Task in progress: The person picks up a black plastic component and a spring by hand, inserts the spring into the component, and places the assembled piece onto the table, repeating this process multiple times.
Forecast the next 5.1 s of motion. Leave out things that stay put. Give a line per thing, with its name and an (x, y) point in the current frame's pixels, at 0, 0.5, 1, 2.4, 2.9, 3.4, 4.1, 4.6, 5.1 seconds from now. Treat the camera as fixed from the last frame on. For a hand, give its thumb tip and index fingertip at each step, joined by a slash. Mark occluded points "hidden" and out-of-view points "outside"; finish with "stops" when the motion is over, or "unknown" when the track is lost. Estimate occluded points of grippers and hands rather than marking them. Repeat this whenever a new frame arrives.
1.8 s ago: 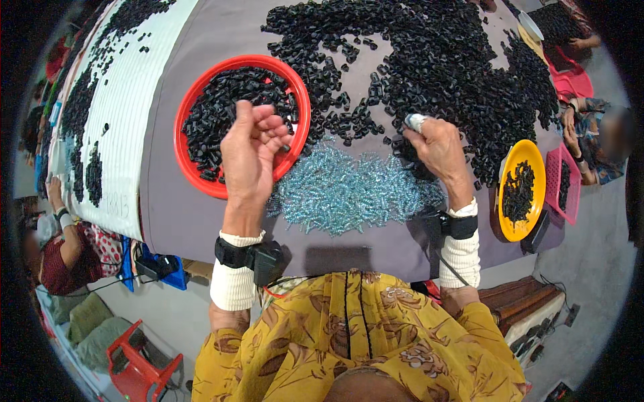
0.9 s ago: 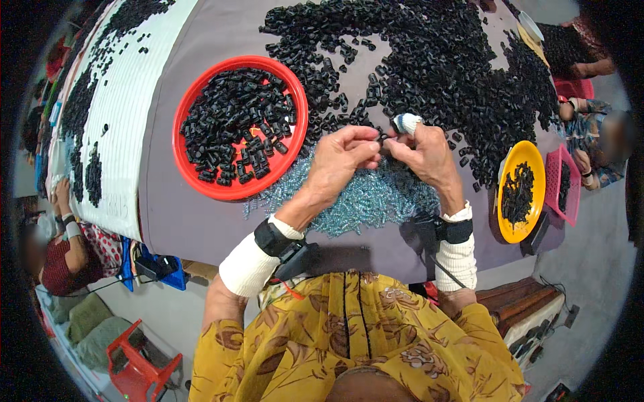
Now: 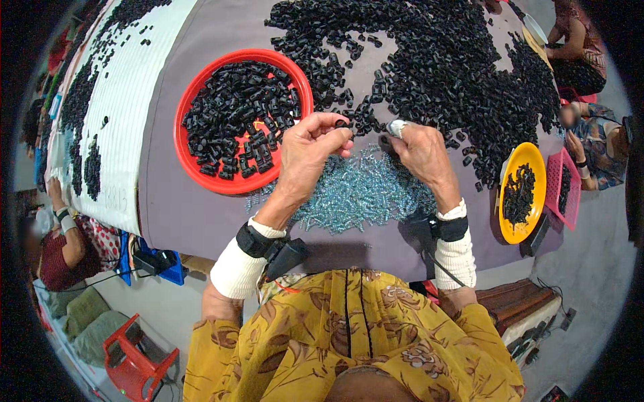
black plastic component: (341, 125) (350, 130) (361, 140) (355, 120) (352, 124) (353, 127) (352, 126) (364, 118) (370, 118)
left hand: (345, 131)/(345, 122) (352, 139)/(354, 129) (361, 149)/(363, 136) (354, 127)/(358, 117) (353, 128)/(356, 123) (354, 132)/(357, 126) (355, 132)/(357, 127) (364, 126)/(368, 113) (372, 128)/(372, 110)
right hand: (395, 136)/(397, 136) (377, 144)/(382, 143) (372, 144)/(376, 136) (380, 141)/(384, 136) (390, 137)/(392, 136) (383, 141)/(391, 135) (374, 144)/(387, 139) (378, 134)/(385, 126) (386, 125)/(395, 113)

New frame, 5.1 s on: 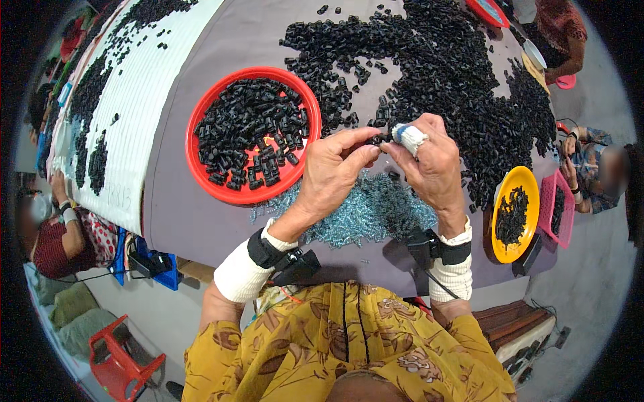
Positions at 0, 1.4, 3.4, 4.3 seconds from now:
black plastic component: (373, 141) (371, 151) (370, 160) (358, 159)
black plastic cap: (385, 138) (378, 150) (376, 161) hidden
left hand: (374, 150)/(375, 133) (367, 160)/(371, 144) (356, 141)/(368, 158) (353, 154)/(362, 165)
right hand: (387, 148)/(396, 137) (390, 163)/(389, 156) (365, 169)/(382, 164) (441, 161)/(449, 157)

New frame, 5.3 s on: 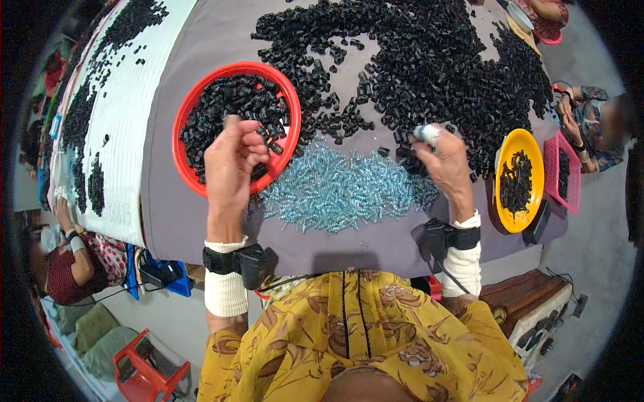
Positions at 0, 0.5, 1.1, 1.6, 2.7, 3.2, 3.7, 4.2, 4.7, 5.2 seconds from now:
black plastic component: (383, 152) (375, 145) (364, 136) (355, 151) hidden (340, 142) (341, 132) (347, 132) (351, 125) (351, 129)
small blue metal spring: hidden hidden (378, 139) (361, 150) hidden hidden hidden hidden hidden hidden
left hand: (231, 119)/(253, 125) (382, 157)/(379, 148) (361, 144)/(362, 128) (354, 160)/(355, 142) (362, 174)/(362, 163) (343, 150)/(340, 140) (344, 140)/(343, 130) (351, 137)/(350, 128) (353, 133)/(355, 119) (349, 135)/(354, 123)
right hand: (418, 144)/(415, 138) (406, 144)/(406, 133) (385, 136)/(381, 121) (364, 152)/(361, 138) (367, 165)/(365, 151) (378, 129)/(379, 124) (363, 139)/(370, 127) (366, 143)/(371, 134) (363, 129)/(371, 117) (365, 135)/(368, 122)

